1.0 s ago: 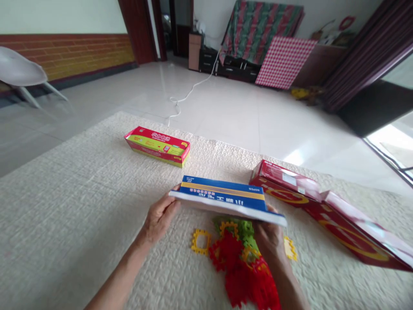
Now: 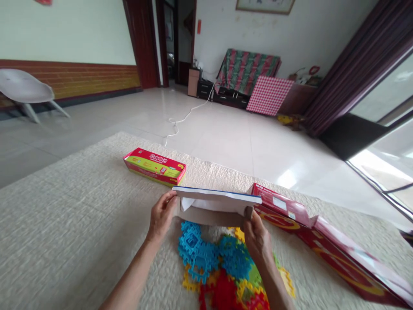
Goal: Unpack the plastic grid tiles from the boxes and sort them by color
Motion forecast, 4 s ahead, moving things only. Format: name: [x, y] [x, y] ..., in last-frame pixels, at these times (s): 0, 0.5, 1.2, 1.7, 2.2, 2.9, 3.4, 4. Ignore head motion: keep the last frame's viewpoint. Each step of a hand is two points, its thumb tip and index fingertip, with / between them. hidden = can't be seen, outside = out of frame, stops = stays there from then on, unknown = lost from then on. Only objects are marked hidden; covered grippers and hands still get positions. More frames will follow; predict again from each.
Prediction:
blue cardboard box: [216, 207] [213, 190] [216, 188] [211, 189] [209, 186] [212, 188] [212, 188] [213, 196]
left hand: [175, 198]/[175, 194] [186, 200]/[182, 187] [185, 199]/[186, 186] [181, 197]/[181, 185] [178, 196]/[178, 185] [181, 197]/[184, 185] stops
right hand: [246, 217]/[243, 210] [233, 208]/[238, 202] [235, 210]/[249, 198] [233, 209]/[242, 203] [234, 206]/[242, 198] [232, 210]/[232, 206] [232, 177]/[237, 164] [235, 201]/[236, 199]

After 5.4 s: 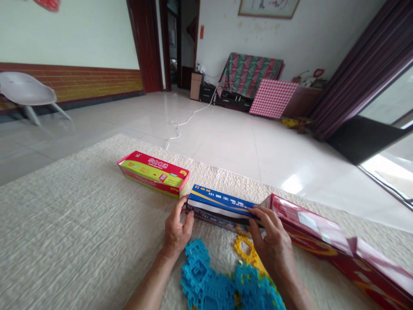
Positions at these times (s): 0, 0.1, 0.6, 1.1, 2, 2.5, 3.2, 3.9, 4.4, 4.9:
blue cardboard box: [223, 208] [224, 209] [225, 207] [225, 208] [219, 191] [237, 197] stops
red and lime-green cardboard box: [154, 173] [154, 173] [154, 173] [154, 173] [154, 173] [154, 173] [151, 174] [152, 182] [179, 231] [188, 221]
left hand: [190, 212]/[187, 198] [190, 212]/[187, 198] [189, 213]/[193, 198] [193, 213]/[193, 199] [180, 209]/[177, 196] [164, 204]/[164, 196] [158, 203]/[157, 194] [155, 203]/[153, 195] [137, 231]/[140, 221] [148, 234]/[148, 220]
right hand: [253, 219]/[250, 211] [252, 218]/[249, 211] [251, 220]/[248, 214] [255, 231]/[251, 223] [241, 205]/[237, 194] [183, 192]/[183, 176] [169, 187]/[170, 174] [181, 201]/[178, 182] [216, 266]/[211, 238] [222, 248]/[217, 229]

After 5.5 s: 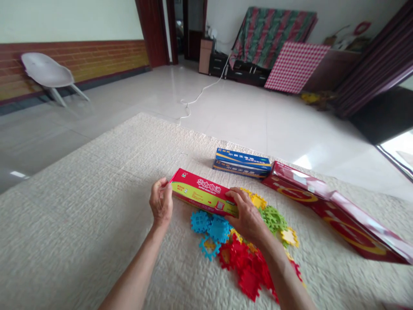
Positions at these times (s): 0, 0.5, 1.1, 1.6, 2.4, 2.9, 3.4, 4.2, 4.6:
red and lime-green cardboard box: [204, 194] [207, 195] [207, 195] [208, 194] [206, 190] [208, 192] [209, 189] [224, 189] [217, 180]
left hand: [168, 184]/[166, 179] [180, 197]/[190, 177] [183, 195]/[194, 173] [187, 180]/[182, 157] [184, 165]/[182, 158] [178, 185]/[182, 185] [175, 185]/[173, 189] unknown
right hand: [230, 213]/[225, 196] [229, 216]/[226, 192] [228, 212]/[224, 190] [236, 194]/[239, 186] [240, 198]/[239, 187] [241, 203]/[242, 192] [249, 201]/[248, 193] [264, 207]/[274, 204] [257, 197]/[265, 193]

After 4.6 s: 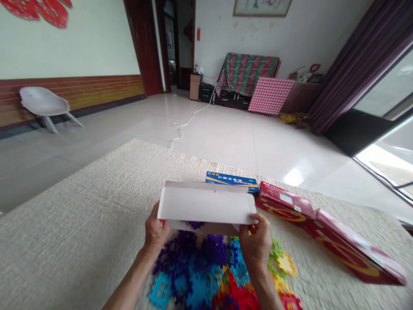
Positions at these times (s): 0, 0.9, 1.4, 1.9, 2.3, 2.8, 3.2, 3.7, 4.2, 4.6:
red and lime-green cardboard box: [206, 208] [186, 201] [183, 197] [179, 204] stops
left hand: [167, 215]/[169, 206] [149, 204]/[150, 204] [152, 197]/[152, 193] [142, 191]/[151, 194] [135, 192]/[151, 197] [146, 193]/[154, 197] unknown
right hand: [246, 223]/[253, 218] [217, 221]/[223, 202] [213, 193]/[213, 185] [216, 201]/[211, 194] [205, 211]/[207, 201] [205, 214]/[207, 202] [206, 212]/[208, 201] [204, 217]/[207, 205] [205, 219]/[203, 205] [204, 215]/[202, 203]

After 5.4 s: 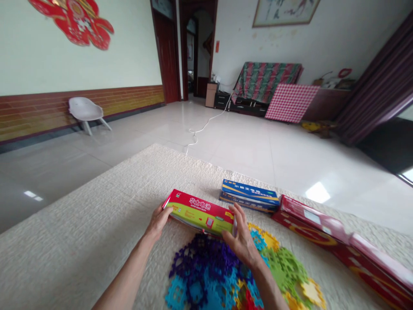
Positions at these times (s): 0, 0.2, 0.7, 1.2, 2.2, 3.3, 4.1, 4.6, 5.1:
red and lime-green cardboard box: [199, 214] [200, 214] [201, 213] [189, 197] [196, 178] stops
pile of colorful plastic grid tiles: [234, 271] [234, 271] [234, 271] [234, 271] [234, 271] [250, 293] [207, 288] [198, 273] [195, 279]
left hand: [172, 208]/[175, 203] [172, 205]/[174, 203] [173, 204]/[175, 201] [170, 202]/[161, 194] [196, 196]/[189, 190] [307, 290]/[302, 262] [219, 246]/[221, 238] outside/[245, 300] outside
right hand: [227, 229]/[229, 209] [229, 233]/[233, 215] [223, 236]/[233, 214] [212, 219]/[218, 204] [213, 205]/[213, 199] outside/[321, 297] [225, 275]/[234, 251] [231, 241]/[230, 229] unknown

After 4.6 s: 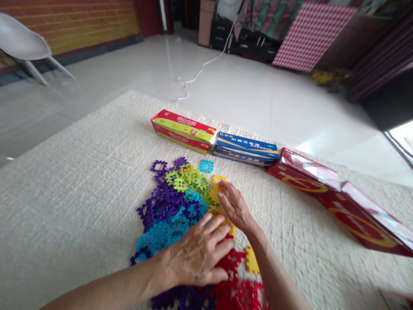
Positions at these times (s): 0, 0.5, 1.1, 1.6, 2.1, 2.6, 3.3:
pile of colorful plastic grid tiles: [187, 224] [186, 226] [164, 211] [153, 203] [159, 191] [158, 196] [153, 191]
left hand: [229, 275]/[234, 241] [209, 299]/[214, 270] [147, 211]/[151, 199] [122, 179]/[129, 175] [119, 181]/[129, 176] stops

